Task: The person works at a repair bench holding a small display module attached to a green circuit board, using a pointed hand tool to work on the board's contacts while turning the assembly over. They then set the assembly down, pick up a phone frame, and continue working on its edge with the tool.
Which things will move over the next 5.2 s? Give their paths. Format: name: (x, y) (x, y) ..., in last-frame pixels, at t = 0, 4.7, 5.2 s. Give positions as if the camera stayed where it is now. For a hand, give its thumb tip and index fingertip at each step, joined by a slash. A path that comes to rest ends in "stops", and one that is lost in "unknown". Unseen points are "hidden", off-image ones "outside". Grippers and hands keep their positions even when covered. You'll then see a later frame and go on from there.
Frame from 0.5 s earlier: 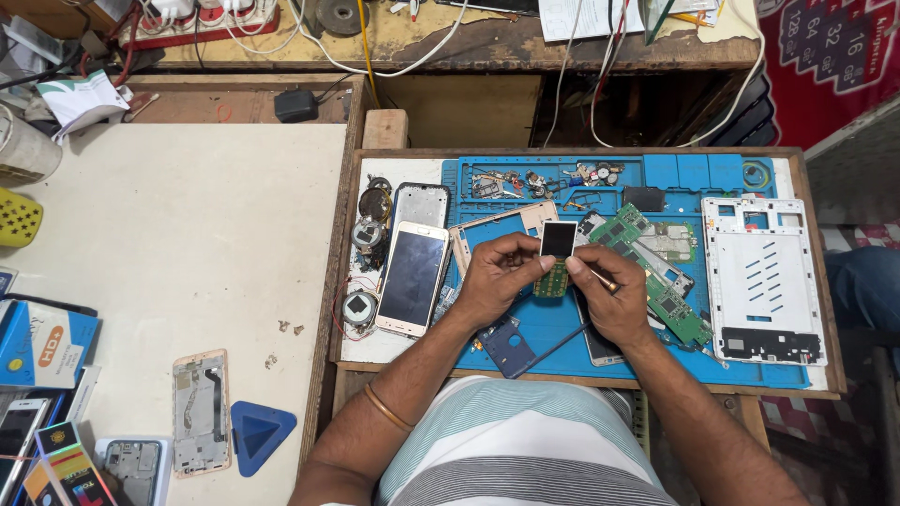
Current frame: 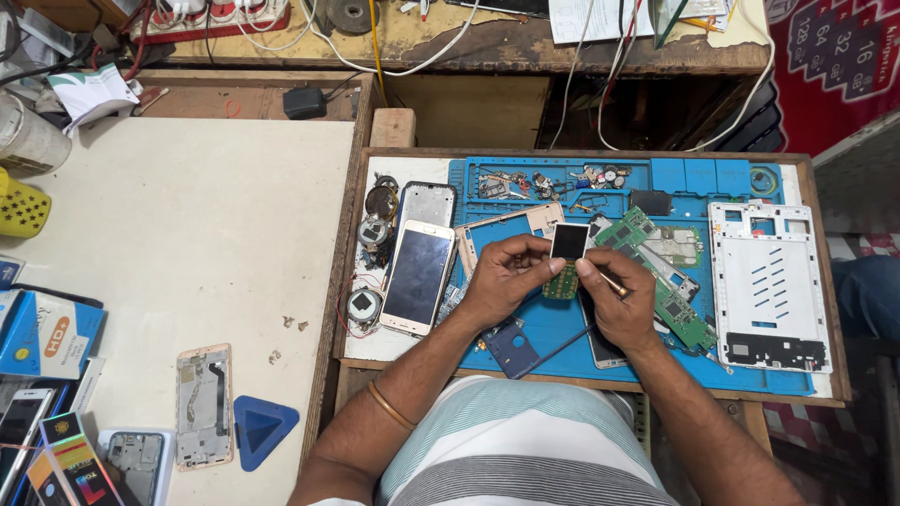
left hand: (556, 267)/(559, 257) outside unknown

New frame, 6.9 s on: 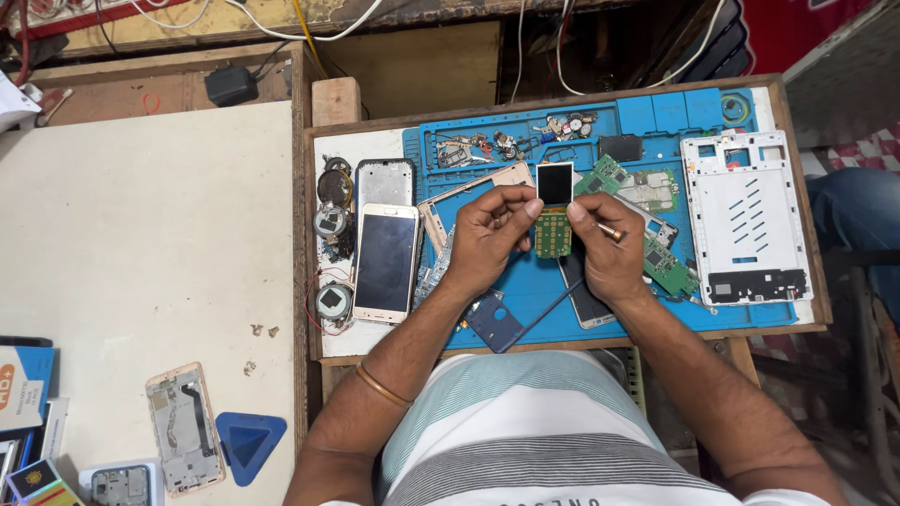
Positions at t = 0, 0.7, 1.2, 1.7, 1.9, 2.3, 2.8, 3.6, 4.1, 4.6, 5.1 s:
small display with green circuit board: (554, 209) (555, 209) (552, 209) (550, 210) (537, 198) (519, 182) (520, 183) (517, 183) (508, 177) (489, 168) (515, 181)
thin gold pointed tool: (605, 228) (605, 228) (603, 227) (602, 229) (594, 218) (582, 225) (568, 228) (572, 222) (563, 230) (573, 221) (566, 223)
left hand: (535, 210)/(539, 200) (535, 211)/(539, 199) (532, 211)/(536, 199) (540, 217)/(539, 214) (523, 203)/(525, 203) (510, 192)/(511, 188) (511, 194)/(513, 190) (506, 190)/(506, 190) (498, 186)/(500, 184) (481, 176)/(483, 175) (504, 190)/(507, 185)
right hand: (574, 209)/(565, 216) (573, 209)/(566, 216) (571, 211)/(564, 215) (571, 212)/(563, 216) (576, 209)/(565, 205) (569, 224)/(562, 205) (558, 227)/(546, 210) (561, 223)/(549, 205) (549, 230)/(535, 213) (560, 222)/(550, 204) (555, 226)/(545, 208)

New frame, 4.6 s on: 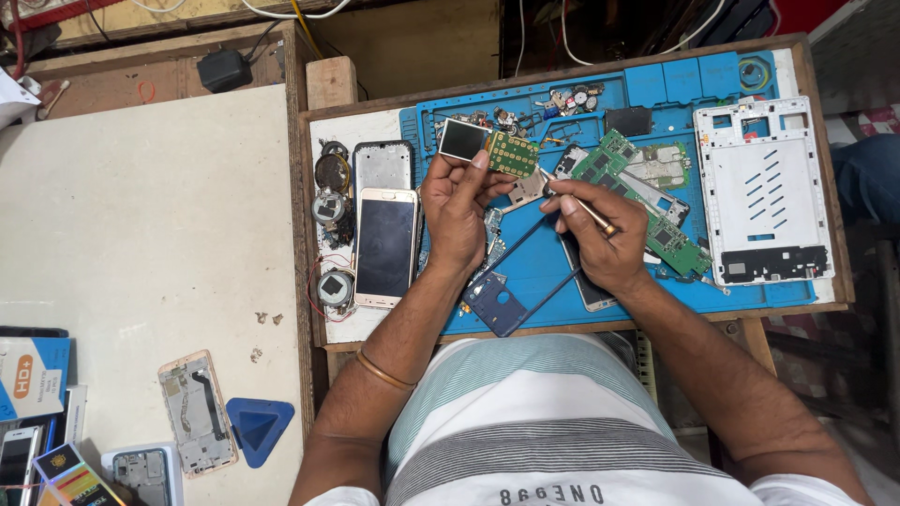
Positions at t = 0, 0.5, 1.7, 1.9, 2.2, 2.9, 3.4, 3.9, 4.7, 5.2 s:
small display with green circuit board: (489, 148) (516, 161) (544, 190) (549, 188) (554, 186) (553, 188) (555, 189) (554, 187) (556, 190) (530, 198)
thin gold pointed tool: (578, 201) (571, 203) (595, 197) (596, 200) (598, 199) (597, 200) (597, 202) (597, 201) (598, 202) (572, 208)
left hand: (481, 157)/(484, 155) (505, 170)/(508, 165) (533, 191)/(535, 182) (539, 192)/(539, 182) (542, 192)/(545, 181) (543, 191)/(544, 181) (544, 193)/(543, 183) (543, 191)/(542, 186) (546, 199)/(542, 188) (521, 199)/(513, 197)
right hand: (564, 202)/(553, 184) (559, 207)/(548, 188) (576, 189)/(563, 176) (574, 188)/(562, 185) (574, 187)/(566, 188) (572, 190)/(565, 189) (572, 190)/(566, 192) (571, 190)/(565, 191) (571, 192)/(565, 194) (550, 203)/(542, 204)

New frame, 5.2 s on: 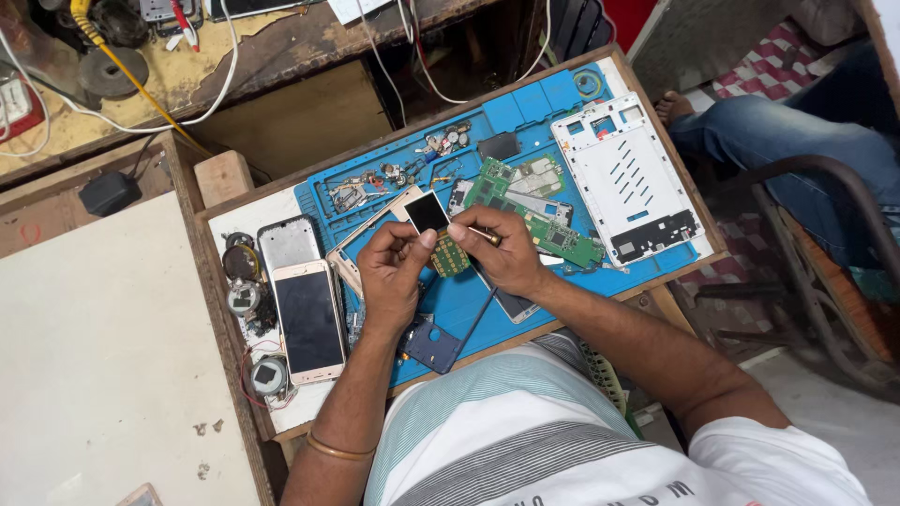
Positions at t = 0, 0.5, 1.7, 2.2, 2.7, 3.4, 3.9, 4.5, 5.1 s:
small display with green circuit board: (437, 233) (413, 214) (439, 210) (402, 192) (417, 198) stops
thin gold pointed tool: (477, 232) (472, 223) (486, 200) (497, 192) (479, 217) (480, 215) (485, 205) (482, 205) (473, 210)
left hand: (429, 237)/(423, 236) (402, 220)/(397, 214) (433, 217)/(445, 213) (398, 206)/(411, 204) (413, 213)/(423, 211) stops
right hand: (455, 233)/(450, 236) (461, 227)/(456, 229) (477, 206)/(474, 206) (490, 200)/(479, 181) (480, 224)/(463, 206) (481, 216)/(466, 203) (485, 208)/(469, 192) (482, 210)/(467, 192) (472, 218)/(459, 198)

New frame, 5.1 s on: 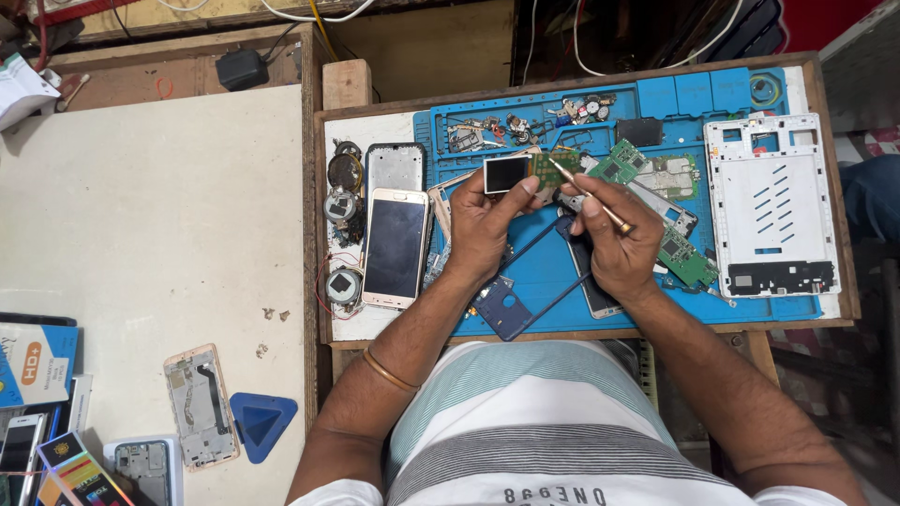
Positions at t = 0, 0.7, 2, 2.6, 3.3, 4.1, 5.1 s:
small display with green circuit board: (532, 171) (526, 168) (510, 160) (505, 159) (552, 190) (562, 198) (567, 196)
thin gold pointed tool: (591, 195) (580, 206) (586, 202) (606, 193) (595, 201) (604, 208) (605, 204)
left hand: (529, 184)/(530, 178) (522, 181)/(524, 177) (508, 172)/(511, 171) (502, 170)/(505, 169) (551, 199)/(549, 200) (557, 205)/(554, 189) (553, 202)/(554, 186)

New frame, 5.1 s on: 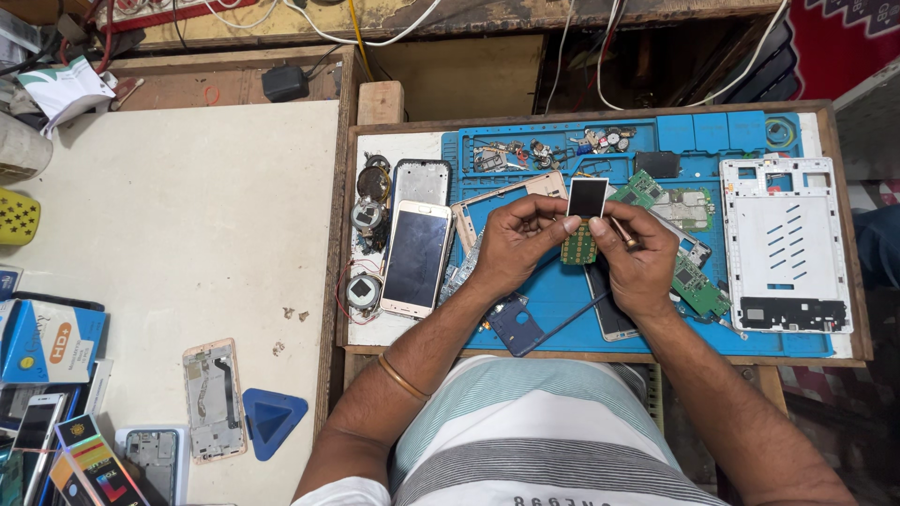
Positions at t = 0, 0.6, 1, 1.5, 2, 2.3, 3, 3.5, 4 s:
small display with green circuit board: (584, 221) (582, 224) (582, 222) (582, 221) (580, 221) (580, 225) (581, 224) (581, 223) (548, 192)
thin gold pointed tool: (620, 231) (621, 231) (621, 232) (622, 231) (622, 232) (622, 234) (623, 234) (623, 233) (599, 222)
left hand: (570, 226)/(571, 211) (572, 229)/(574, 214) (574, 228)/(575, 220) (573, 227)/(575, 222) (572, 227)/(571, 223) (574, 230)/(572, 227) (574, 227)/(571, 232) (574, 227)/(569, 235) (540, 198)/(540, 204)
right hand: (596, 226)/(598, 209) (597, 226)/(598, 213) (596, 226)/(597, 213) (597, 224)/(598, 216) (597, 224)/(594, 218) (597, 227)/(596, 220) (598, 224)/(595, 221) (599, 224)/(596, 221) (587, 229)/(581, 217)

